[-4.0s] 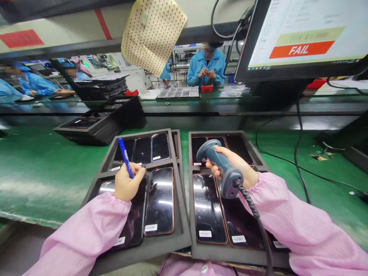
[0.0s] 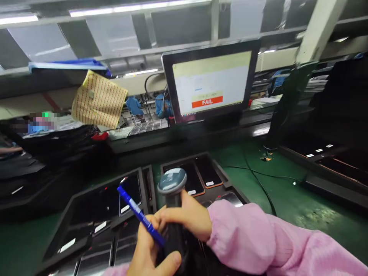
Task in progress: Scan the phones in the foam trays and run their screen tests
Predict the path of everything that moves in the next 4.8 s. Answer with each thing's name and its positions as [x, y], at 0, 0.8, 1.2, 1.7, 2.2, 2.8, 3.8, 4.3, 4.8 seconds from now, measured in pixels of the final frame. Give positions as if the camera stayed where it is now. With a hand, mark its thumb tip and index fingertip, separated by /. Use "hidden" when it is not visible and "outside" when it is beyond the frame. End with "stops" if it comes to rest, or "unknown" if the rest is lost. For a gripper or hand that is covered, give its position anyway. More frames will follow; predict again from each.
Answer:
dark teal handheld barcode scanner: [174, 213] [212, 196] [214, 196] [214, 196] [215, 197] [211, 198] [192, 203] stops
right hand: [160, 221]/[161, 201] [202, 181]/[198, 191] [203, 182]/[199, 192] [203, 182]/[198, 193] [204, 181]/[198, 193] [201, 181]/[197, 192] [181, 189]/[177, 200] stops

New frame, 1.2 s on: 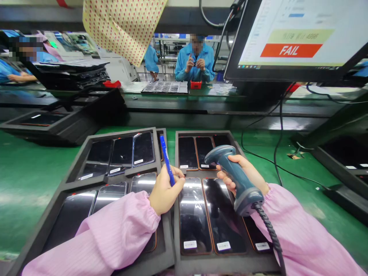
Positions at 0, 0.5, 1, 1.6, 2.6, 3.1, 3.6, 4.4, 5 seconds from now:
dark teal handheld barcode scanner: [236, 176] [236, 175] [236, 176] [231, 176] [210, 176] [210, 175] [207, 176] [205, 176] [203, 177]
left hand: [181, 178]/[176, 177] [180, 178]/[175, 176] [181, 178]/[178, 176] [180, 174]/[177, 174] [175, 172]/[169, 187] [175, 173]/[170, 187] [172, 172]/[167, 188] stops
right hand: [225, 158]/[220, 167] [225, 159]/[219, 167] [226, 158]/[220, 167] [221, 157]/[218, 166] [200, 159]/[195, 168] [200, 159]/[194, 168] [198, 158]/[193, 167] [197, 159]/[192, 168] [195, 160]/[191, 169]

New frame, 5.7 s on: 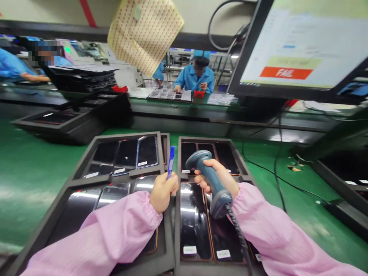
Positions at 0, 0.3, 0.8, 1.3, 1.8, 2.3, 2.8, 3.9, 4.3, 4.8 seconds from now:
dark teal handheld barcode scanner: [211, 179] [209, 181] [207, 177] [267, 228] outside [179, 171] hidden outside outside outside
blue marker pen: [171, 163] [171, 164] [166, 165] [166, 161] [168, 162] [155, 171] hidden [158, 156] stops
left hand: [176, 177]/[169, 191] [176, 176]/[170, 190] [174, 175]/[168, 190] [173, 172]/[167, 186] [176, 173]/[168, 186] [196, 204]/[173, 186] unknown
right hand: [201, 164]/[196, 172] [199, 166]/[194, 176] [202, 161]/[195, 169] [250, 197]/[244, 207] [296, 234]/[287, 249] [188, 169]/[190, 159] [212, 143]/[212, 138] outside outside [308, 275]/outside

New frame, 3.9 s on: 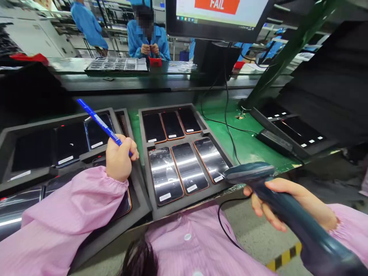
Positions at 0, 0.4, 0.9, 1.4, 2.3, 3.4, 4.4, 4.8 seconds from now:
dark teal handheld barcode scanner: [287, 211] [268, 199] [252, 188] [248, 186] [254, 220] [229, 205] [228, 202] [225, 196]
left hand: [133, 137]/[123, 143] [130, 138]/[124, 145] [127, 138]/[124, 146] [126, 137]/[123, 147] [131, 137]/[125, 143] [127, 137]/[124, 145] stops
right hand: [260, 183]/[249, 196] [249, 180]/[241, 195] [242, 176]/[235, 195] [238, 174]/[230, 190] [221, 182]/[211, 199] [211, 185]/[201, 205] [210, 181]/[199, 202] [207, 175]/[198, 196]

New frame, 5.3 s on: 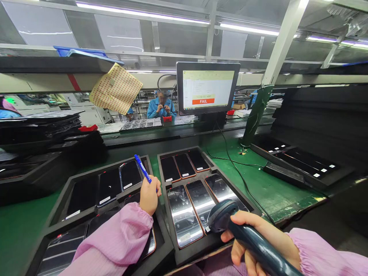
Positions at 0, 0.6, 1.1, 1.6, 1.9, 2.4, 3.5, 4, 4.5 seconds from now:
dark teal handheld barcode scanner: [250, 238] [244, 230] [263, 255] [236, 267] [229, 268] [219, 249] [218, 251] [216, 241] [219, 249]
right hand: [229, 217]/[221, 239] [223, 209]/[217, 230] [230, 215]/[217, 234] [213, 229]/[201, 255] [208, 230]/[196, 253] [206, 225]/[195, 249] [203, 221]/[194, 249] [201, 214]/[192, 237] [205, 222]/[194, 247]

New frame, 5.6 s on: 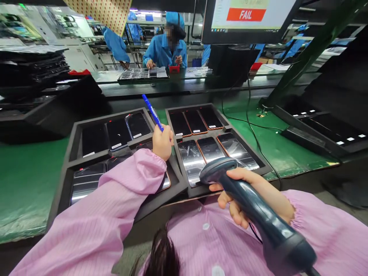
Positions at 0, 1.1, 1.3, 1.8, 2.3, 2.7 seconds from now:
dark teal handheld barcode scanner: [253, 207] [243, 190] [260, 198] [246, 138] [240, 116] [248, 116]
blue marker pen: [153, 113] [152, 114] [153, 111] [160, 110] [39, 162] [46, 171]
left hand: [170, 124]/[166, 130] [167, 124]/[165, 131] [169, 125]/[166, 131] [171, 124]/[169, 135] [65, 160]/[62, 166] [66, 168]/[72, 173]
right hand: [222, 174]/[212, 190] [218, 169]/[207, 187] [229, 168]/[218, 182] unknown

